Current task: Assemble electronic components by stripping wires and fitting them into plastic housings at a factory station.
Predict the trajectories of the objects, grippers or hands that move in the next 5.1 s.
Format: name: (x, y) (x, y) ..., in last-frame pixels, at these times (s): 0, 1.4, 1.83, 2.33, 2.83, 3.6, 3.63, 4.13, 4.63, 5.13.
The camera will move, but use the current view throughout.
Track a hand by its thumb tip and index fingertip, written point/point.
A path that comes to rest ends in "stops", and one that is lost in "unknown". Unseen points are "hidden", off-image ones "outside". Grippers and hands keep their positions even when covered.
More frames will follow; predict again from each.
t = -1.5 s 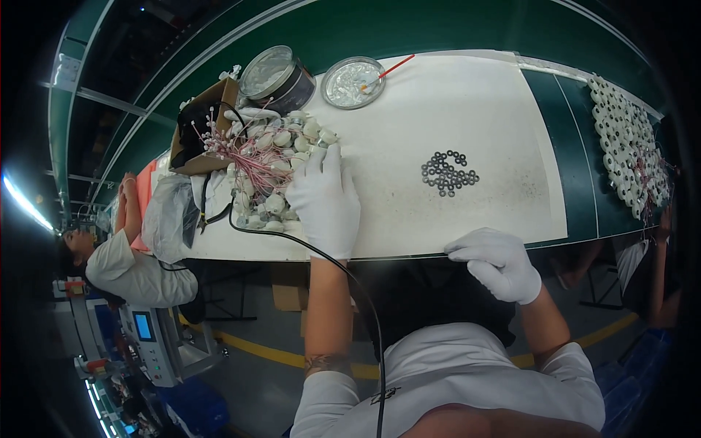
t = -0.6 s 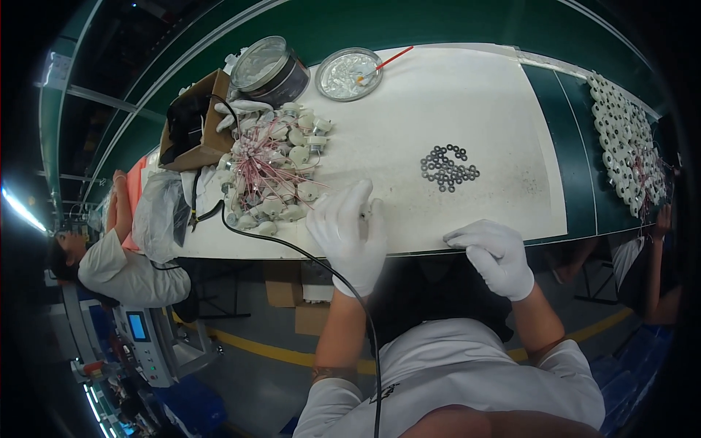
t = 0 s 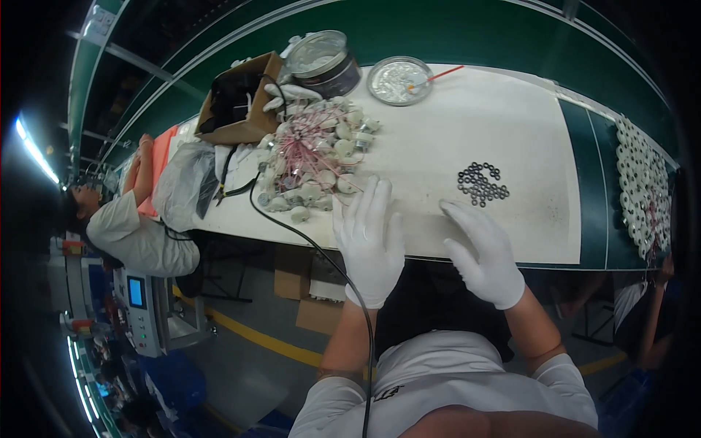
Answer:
cutting pliers with black and yellow handles: (222, 191) (220, 163) (195, 190) (473, 235) (388, 231) (287, 153) stops
bundle of small white motors with pink wires: (312, 155) (312, 155) (312, 155) (312, 155) (314, 151) (295, 161) stops
left hand: (391, 214)/(381, 182) (212, 180)/(211, 174) (267, 267)/(271, 264) (443, 274)/(467, 258) (266, 116)/(275, 116) (231, 141)/(263, 134) (232, 141)/(263, 133) (238, 142)/(265, 135) (235, 143)/(264, 133) (232, 142)/(263, 141)
right hand: (450, 245)/(444, 208) (470, 261)/(463, 240) (478, 265)/(481, 213) (476, 238)/(440, 215) (380, 249)/(382, 198) (271, 163)/(285, 172) (271, 163)/(286, 172) (271, 161)/(288, 173) (270, 161)/(289, 171) (269, 164)/(287, 165)

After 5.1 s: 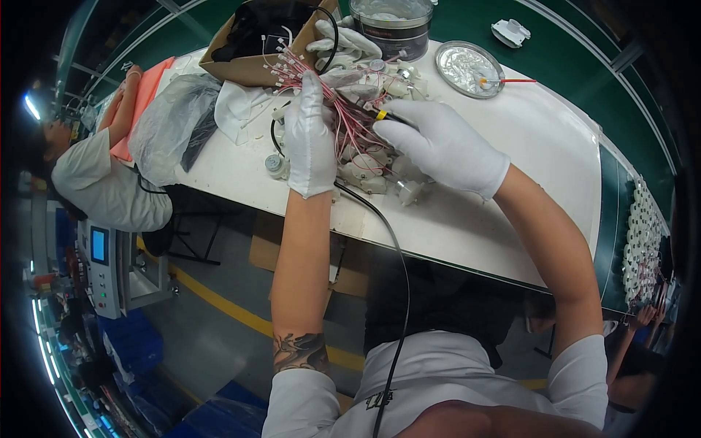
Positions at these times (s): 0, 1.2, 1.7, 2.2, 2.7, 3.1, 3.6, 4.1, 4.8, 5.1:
cutting pliers with black and yellow handles: (381, 115) (383, 117) (386, 123) (394, 119) (399, 117) (398, 123) (404, 129) (389, 126) stops
left hand: (302, 77)/(343, 91) (299, 84)/(337, 81) (303, 82)/(338, 81) (319, 75)/(361, 77) (334, 78)/(375, 81) (331, 78)/(373, 76) (299, 76)/(349, 70) (312, 76)/(362, 74) stops
right hand: (379, 130)/(388, 137) (387, 122)/(404, 141) (403, 144)/(401, 149) (418, 140)/(399, 128) (425, 137)/(430, 141) (406, 137)/(407, 128) (412, 146)/(407, 134) (409, 144)/(397, 124) (397, 140)/(394, 129) (397, 140)/(392, 129)

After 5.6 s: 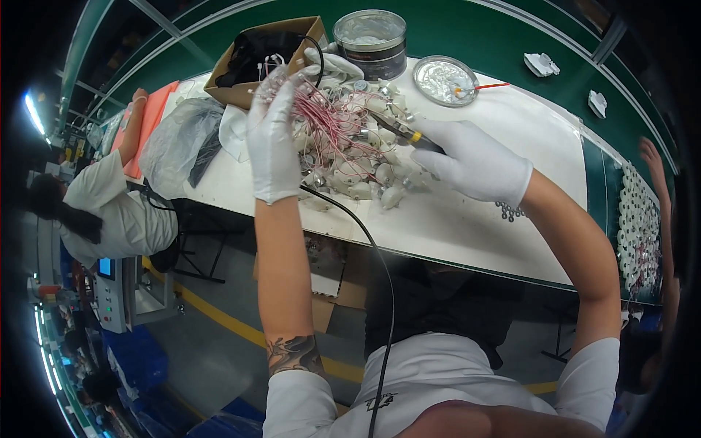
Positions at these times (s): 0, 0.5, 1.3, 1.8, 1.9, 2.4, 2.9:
cutting pliers with black and yellow handles: (414, 137) (424, 193) (177, 193) (238, 168) (243, 172) stops
single small white motor with pink wire: hidden hidden (504, 202) (466, 199) (495, 206) (625, 271) (632, 263)
left hand: (284, 81)/(287, 68) (320, 248)/(300, 211) (192, 204)/(203, 197) (236, 166)/(219, 163) (232, 181)/(213, 170) (527, 276)/(516, 244) (308, 285)/(311, 251)
right hand: (419, 153)/(409, 140) (475, 233)/(470, 198) (522, 231)/(517, 204) (471, 207)/(471, 190) (496, 222)/(497, 205) (616, 275)/(618, 247) (622, 265)/(634, 249)

